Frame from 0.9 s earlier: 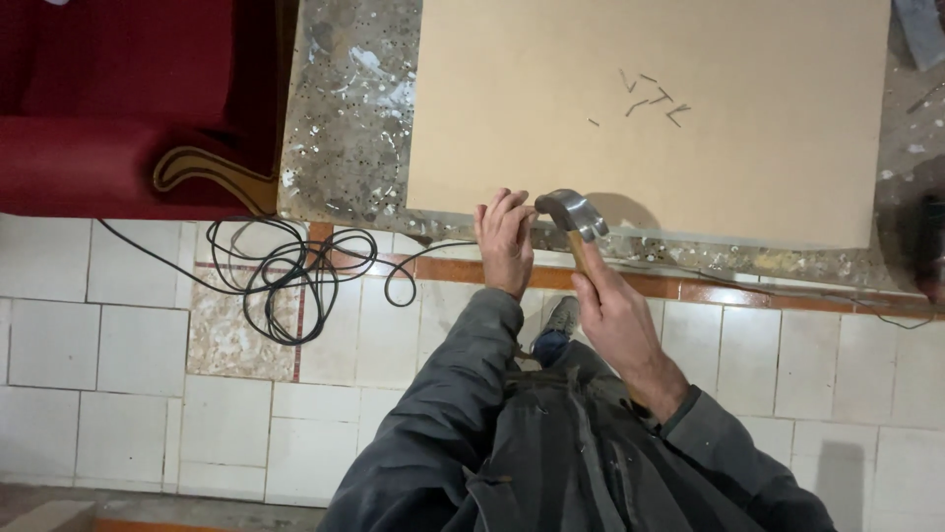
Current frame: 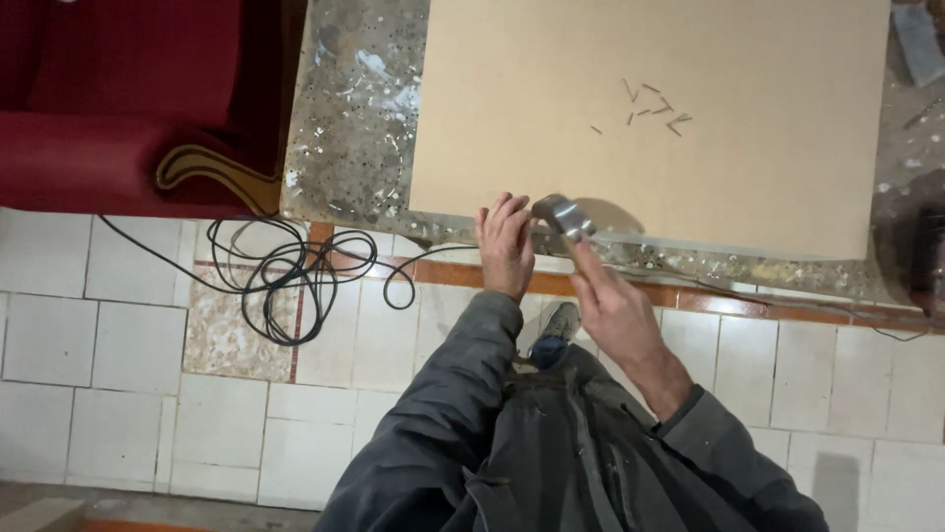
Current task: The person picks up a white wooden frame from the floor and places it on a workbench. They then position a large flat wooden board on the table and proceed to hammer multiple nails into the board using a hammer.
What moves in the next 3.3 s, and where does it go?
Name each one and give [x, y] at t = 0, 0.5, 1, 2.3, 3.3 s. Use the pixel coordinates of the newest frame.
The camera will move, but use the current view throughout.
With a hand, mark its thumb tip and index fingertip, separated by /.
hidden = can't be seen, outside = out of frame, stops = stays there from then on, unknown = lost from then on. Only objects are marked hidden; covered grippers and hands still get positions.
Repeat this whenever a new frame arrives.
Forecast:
claw hammer with wooden handle: [583, 254] [597, 252] [577, 255] [675, 224] [812, 148]
left hand: [530, 220]/[530, 209] [508, 221]/[507, 205] [506, 220]/[506, 205] [519, 200]/[512, 194] [629, 80]/[627, 76]
right hand: [576, 282]/[580, 238] [587, 283]/[592, 239] [577, 277]/[575, 241] [662, 254]/[678, 203] [797, 176]/[825, 119]

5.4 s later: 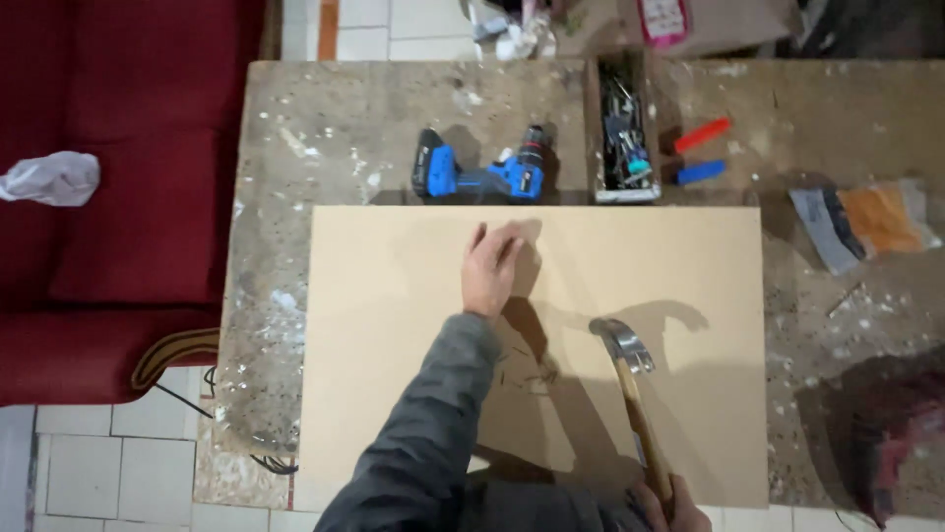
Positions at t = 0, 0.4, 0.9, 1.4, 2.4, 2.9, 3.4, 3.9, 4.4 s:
claw hammer with wooden handle: [632, 399] [628, 398] [618, 398] [679, 354] [698, 262] [707, 268] [694, 263] [732, 265] [721, 270]
small metal nail: hidden [567, 192] [616, 186] [655, 185] [658, 188] [656, 185] [653, 187] hidden hidden
left hand: [518, 241]/[517, 234] [561, 196]/[559, 191] [602, 195]/[607, 190] [648, 193]/[644, 192] [650, 195]/[649, 190] [648, 194]/[646, 191] [635, 200]/[645, 191] [653, 201]/[637, 164] [661, 210]/[630, 177]
right hand: [636, 519]/[650, 501] [636, 480]/[658, 465] [635, 489]/[654, 470] [676, 448]/[692, 428] [694, 359]/[725, 315] [694, 366]/[727, 324] [690, 361]/[720, 319] [709, 366]/[745, 324] [693, 357]/[734, 319]

